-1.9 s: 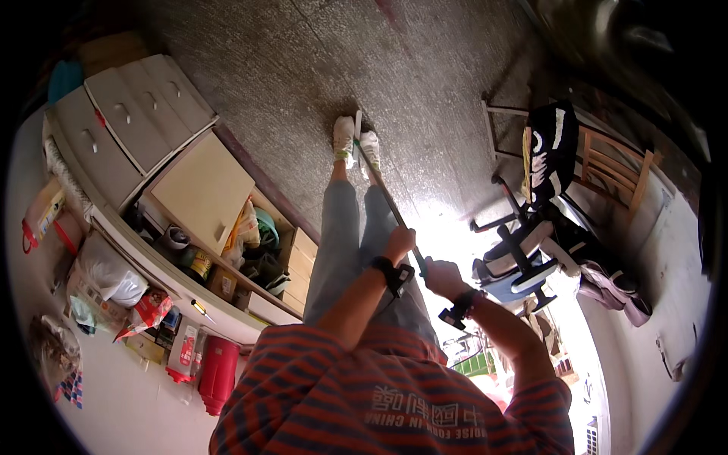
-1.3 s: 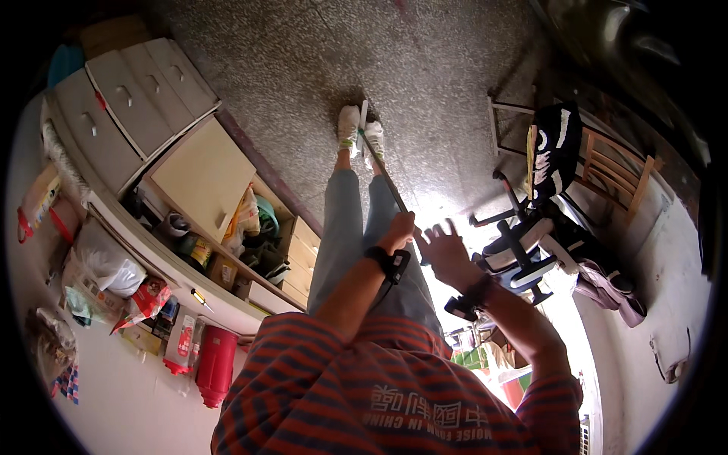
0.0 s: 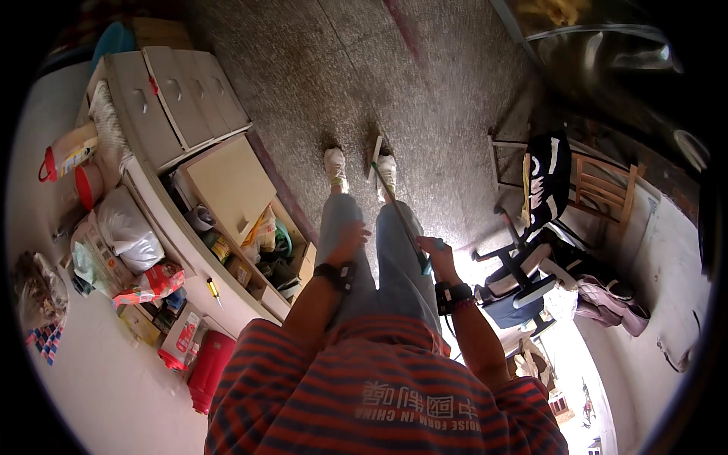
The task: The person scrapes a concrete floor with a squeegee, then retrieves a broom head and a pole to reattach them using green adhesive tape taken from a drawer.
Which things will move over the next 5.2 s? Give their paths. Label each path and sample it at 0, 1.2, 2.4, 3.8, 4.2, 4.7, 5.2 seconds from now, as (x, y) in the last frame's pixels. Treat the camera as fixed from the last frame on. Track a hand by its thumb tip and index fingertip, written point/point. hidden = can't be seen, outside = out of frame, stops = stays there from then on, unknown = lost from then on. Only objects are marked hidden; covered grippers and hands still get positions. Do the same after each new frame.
long-handled floor squeegee with green grip: (397, 209) (347, 85) (338, 129) (337, 52) (374, 82) (358, 61) (346, 33)
left hand: (361, 227)/(363, 226) (302, 207)/(308, 209) (368, 154)/(369, 160) (278, 213)/(286, 212) (291, 181)/(298, 181) (274, 122)/(283, 123) (251, 87)/(260, 90)
right hand: (421, 241)/(419, 238) (388, 112)/(391, 112) (354, 190)/(375, 150) (351, 117)/(355, 90) (401, 152)/(402, 127) (394, 116)/(391, 101) (369, 76)/(372, 71)

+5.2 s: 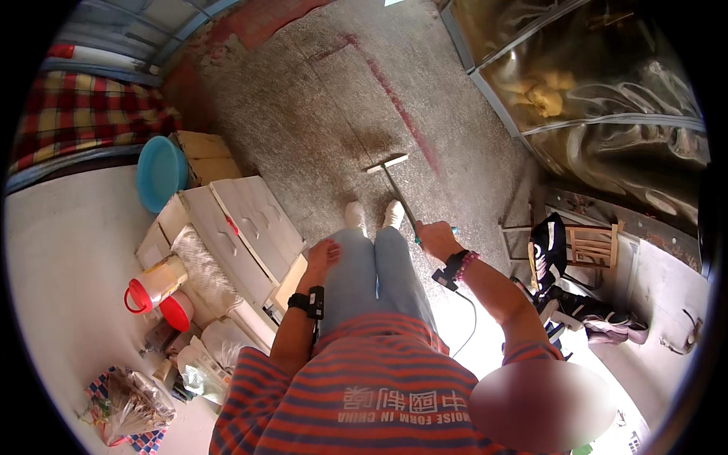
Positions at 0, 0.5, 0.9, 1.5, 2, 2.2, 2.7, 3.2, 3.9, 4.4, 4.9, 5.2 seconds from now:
long-handled floor squeegee with green grip: (400, 199) (407, 210) (408, 209) (407, 199) (409, 196) (410, 191) (412, 190) (418, 186) (413, 90) (376, 30) (423, 83) (415, 91)
left hand: (328, 241)/(333, 240) (345, 240)/(349, 240) (366, 225)/(368, 228) (367, 181)/(371, 185) (373, 184)/(376, 189) (377, 181)/(380, 188) (373, 180)/(375, 188) (372, 181)/(373, 186) (351, 163)/(354, 170) (258, 130)/(262, 136) (320, 88)/(320, 96) (322, 80)/(327, 87)
right hand: (423, 235)/(424, 230) (420, 253)/(423, 252) (415, 259)/(418, 262) (413, 250)/(415, 253) (409, 248)/(411, 250) (409, 236)/(410, 234) (404, 215)/(405, 223) (416, 201)/(412, 206) (432, 122)/(433, 130) (400, 50)/(396, 56) (445, 115)/(446, 116) (435, 125)/(436, 128)

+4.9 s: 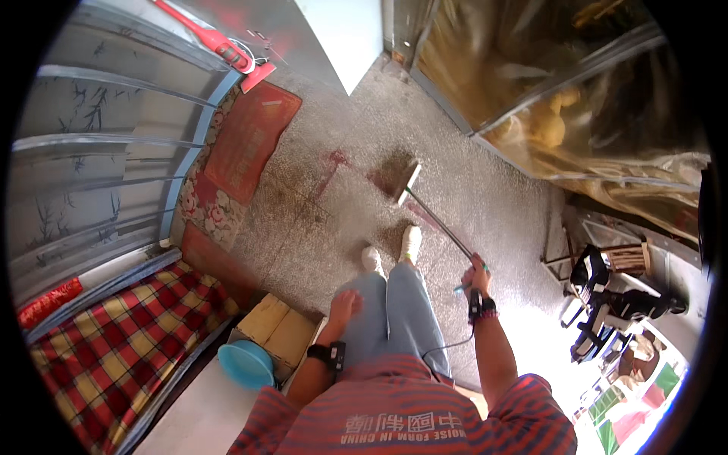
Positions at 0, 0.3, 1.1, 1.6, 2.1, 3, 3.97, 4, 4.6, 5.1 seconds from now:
long-handled floor squeegee with green grip: (440, 223) (436, 237) (430, 249) (434, 245) (429, 236) (379, 156) (457, 193) (462, 205) (502, 217) (523, 256)
left hand: (354, 291)/(357, 295) (351, 281)/(357, 281) (344, 262)/(348, 265) (360, 261)/(362, 265) (355, 255)/(358, 258) (276, 246)/(281, 251) (324, 237)/(326, 243) (331, 235)/(333, 241) (389, 220)/(389, 223) (509, 242)/(515, 262)
right hand: (472, 259)/(473, 253) (465, 275)/(466, 268) (453, 281)/(453, 277) (447, 270)/(448, 270) (442, 264)/(446, 256) (412, 191)/(416, 190) (470, 237)/(469, 244) (474, 251)/(473, 258) (497, 250)/(497, 254) (504, 338)/(517, 335)

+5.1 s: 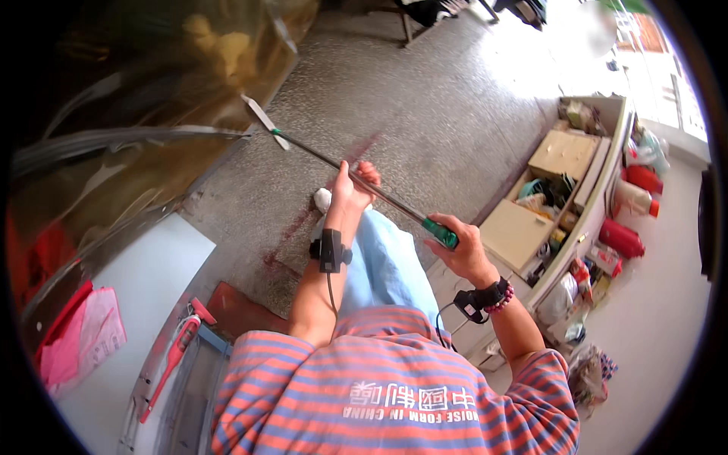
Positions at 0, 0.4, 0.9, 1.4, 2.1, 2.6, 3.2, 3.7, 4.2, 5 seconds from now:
long-handled floor squeegee with green grip: (347, 172) (414, 157) (489, 170) (494, 142) (461, 106) (432, 42) (471, 84) (524, 91) (509, 84) (569, 64)
left hand: (340, 160)/(362, 162) (390, 137)/(405, 159) (458, 148)/(468, 167) (617, 216)/(629, 209) (662, 118)/(668, 107) (657, 89)/(658, 75) (580, 95)/(581, 86) (505, 97)/(500, 95) (522, 81)/(516, 81) (566, 82)/(559, 81)
right hand: (427, 242)/(434, 219) (473, 263)/(483, 259) (530, 249)/(534, 236) (516, 174)/(511, 168) (498, 129)/(494, 127) (465, 62)/(460, 60) (498, 111)/(493, 108) (549, 109)/(547, 108) (528, 97)/(524, 93) (580, 81)/(578, 79)

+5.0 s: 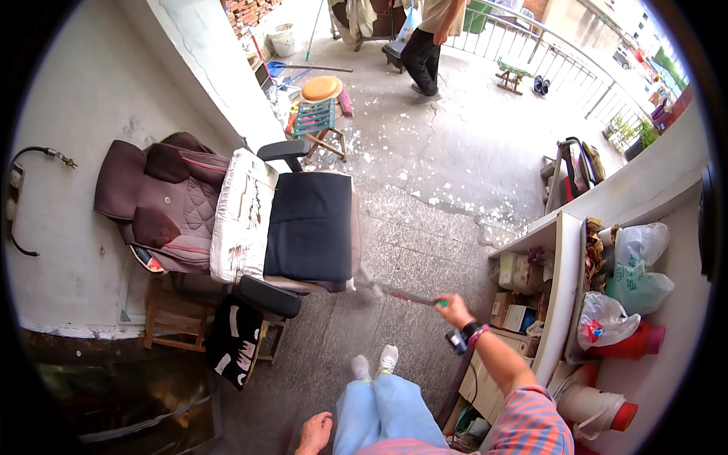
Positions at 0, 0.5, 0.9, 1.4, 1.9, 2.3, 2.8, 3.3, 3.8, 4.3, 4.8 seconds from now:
long-handled floor squeegee with green grip: (407, 296) (392, 290) (451, 198) (463, 226) (451, 176) (409, 206) (462, 118) (465, 146) (489, 136) (511, 170) (489, 120)
left hand: (330, 420)/(330, 414) (348, 389)/(346, 386) (411, 351)/(407, 347) (420, 329)/(417, 327) (415, 291)/(413, 291) (403, 256)/(401, 258) (425, 214)/(423, 217) (423, 198)/(421, 201) (435, 165)/(431, 170) (430, 133)/(428, 138) (424, 109)/(423, 113)
right hand: (436, 307)/(435, 302) (416, 280)/(417, 275) (476, 197)/(475, 194) (487, 214)/(486, 211) (481, 183)/(478, 181) (429, 196)/(427, 193) (480, 119)/(480, 119) (488, 139)/(487, 139) (510, 155)/(509, 156) (504, 173)/(506, 180) (497, 131)/(501, 136)

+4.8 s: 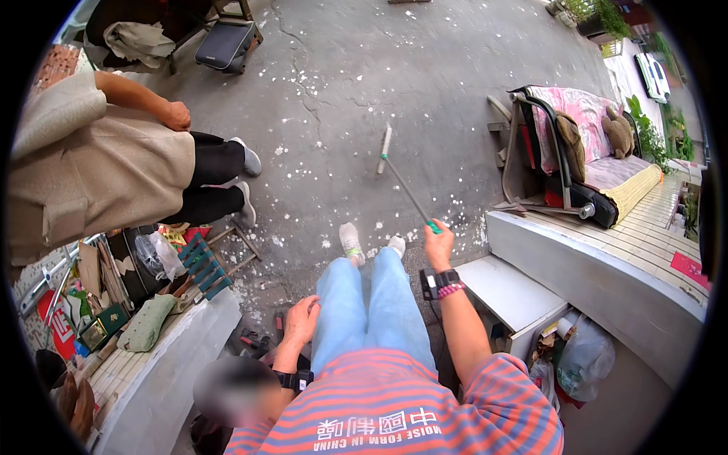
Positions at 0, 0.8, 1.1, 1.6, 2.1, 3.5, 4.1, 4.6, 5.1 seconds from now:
long-handled floor squeegee with green grip: (407, 190) (370, 149) (425, 124) (306, 135) (247, 215) (344, 139) (210, 85) (241, 117) (198, 100)
left hand: (316, 306)/(316, 298) (362, 280)/(360, 275) (374, 276)/(372, 272) (353, 270)/(350, 265) (385, 276)/(386, 273) (448, 163)/(443, 164) (355, 95)/(353, 99) (319, 96)/(320, 99) (259, 88)/(262, 93)
right hand: (426, 226)/(432, 218) (385, 173)/(391, 163) (437, 143)/(441, 137) (336, 152)/(337, 141) (260, 192)/(260, 188) (341, 99)/(336, 102) (204, 56)/(202, 58) (236, 90)/(235, 91) (199, 62)/(197, 65)

